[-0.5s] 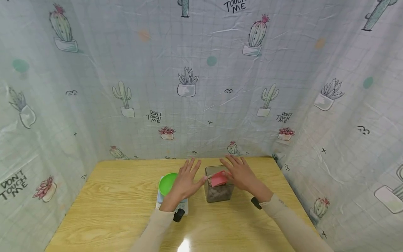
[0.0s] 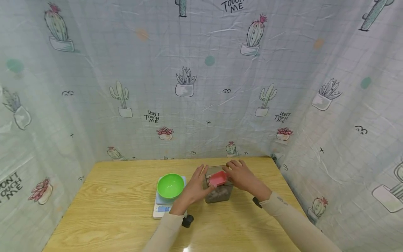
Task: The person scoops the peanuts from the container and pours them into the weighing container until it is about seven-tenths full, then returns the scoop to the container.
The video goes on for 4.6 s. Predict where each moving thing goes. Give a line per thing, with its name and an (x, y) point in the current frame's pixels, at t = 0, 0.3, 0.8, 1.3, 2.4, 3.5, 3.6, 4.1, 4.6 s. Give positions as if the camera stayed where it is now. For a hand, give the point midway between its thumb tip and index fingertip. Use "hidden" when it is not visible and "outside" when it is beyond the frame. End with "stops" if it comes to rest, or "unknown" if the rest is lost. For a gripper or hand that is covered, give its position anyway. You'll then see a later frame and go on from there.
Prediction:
red plastic scoop: (219, 178) (219, 179) (218, 177) (220, 175) (220, 178) (217, 179) (217, 178) (220, 177) (222, 171)

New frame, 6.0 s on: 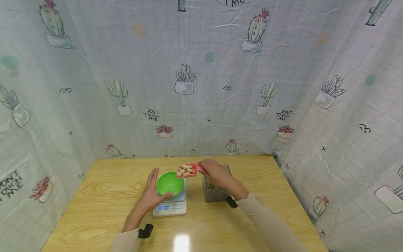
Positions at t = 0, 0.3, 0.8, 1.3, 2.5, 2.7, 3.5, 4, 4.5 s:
red plastic scoop: (188, 170) (182, 175) (178, 181) (179, 178) (212, 168) (218, 166) (223, 175) stops
right hand: (196, 170) (189, 174) (183, 178) (184, 174) (220, 170) (226, 168) (230, 174) (226, 172) (224, 172)

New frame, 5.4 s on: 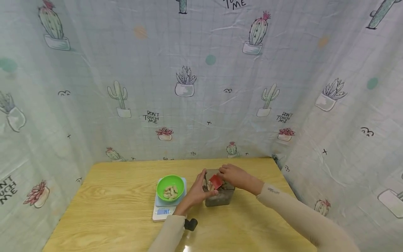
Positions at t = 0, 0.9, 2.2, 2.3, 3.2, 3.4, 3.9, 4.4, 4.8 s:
red plastic scoop: (217, 181) (216, 183) (220, 182) (221, 182) (224, 174) (225, 172) (215, 166) (198, 169) (186, 173)
right hand: (220, 178) (221, 182) (226, 182) (227, 182) (232, 175) (232, 173) (223, 167) (206, 168) (194, 173)

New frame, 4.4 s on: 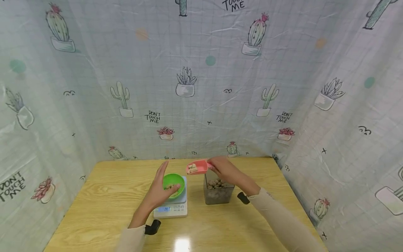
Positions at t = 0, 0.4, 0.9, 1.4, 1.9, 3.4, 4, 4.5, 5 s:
red plastic scoop: (198, 167) (187, 172) (182, 180) (180, 179) (185, 171) (223, 166) (223, 173) (225, 173) (221, 178)
left hand: (172, 173) (164, 182) (165, 186) (165, 187) (165, 187) (203, 172) (210, 177) stops
right hand: (206, 167) (194, 171) (188, 178) (185, 174) (192, 168) (231, 167) (232, 173) (230, 171) (224, 175)

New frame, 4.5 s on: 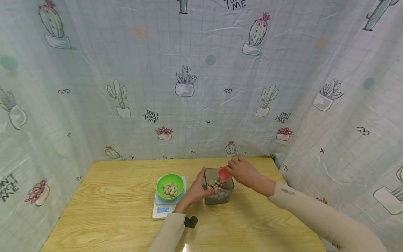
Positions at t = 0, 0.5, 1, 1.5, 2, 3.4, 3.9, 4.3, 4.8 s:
red plastic scoop: (225, 174) (220, 178) (218, 182) (219, 183) (218, 182) (225, 174) (225, 165) (220, 162) (208, 163)
right hand: (230, 171) (223, 175) (222, 179) (221, 182) (222, 182) (233, 174) (233, 167) (228, 164) (217, 163)

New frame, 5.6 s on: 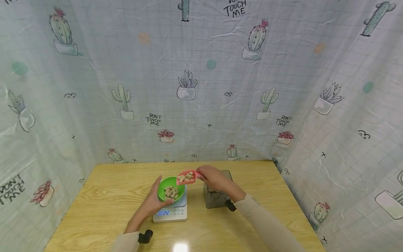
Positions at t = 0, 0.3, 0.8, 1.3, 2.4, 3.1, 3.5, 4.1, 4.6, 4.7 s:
red plastic scoop: (187, 177) (184, 181) (181, 184) (179, 182) (187, 172) (211, 164) (222, 164) (225, 174) (224, 177) (224, 177)
right hand: (195, 176) (191, 181) (186, 181) (182, 176) (194, 172) (219, 165) (231, 166) (233, 174) (230, 173) (229, 173)

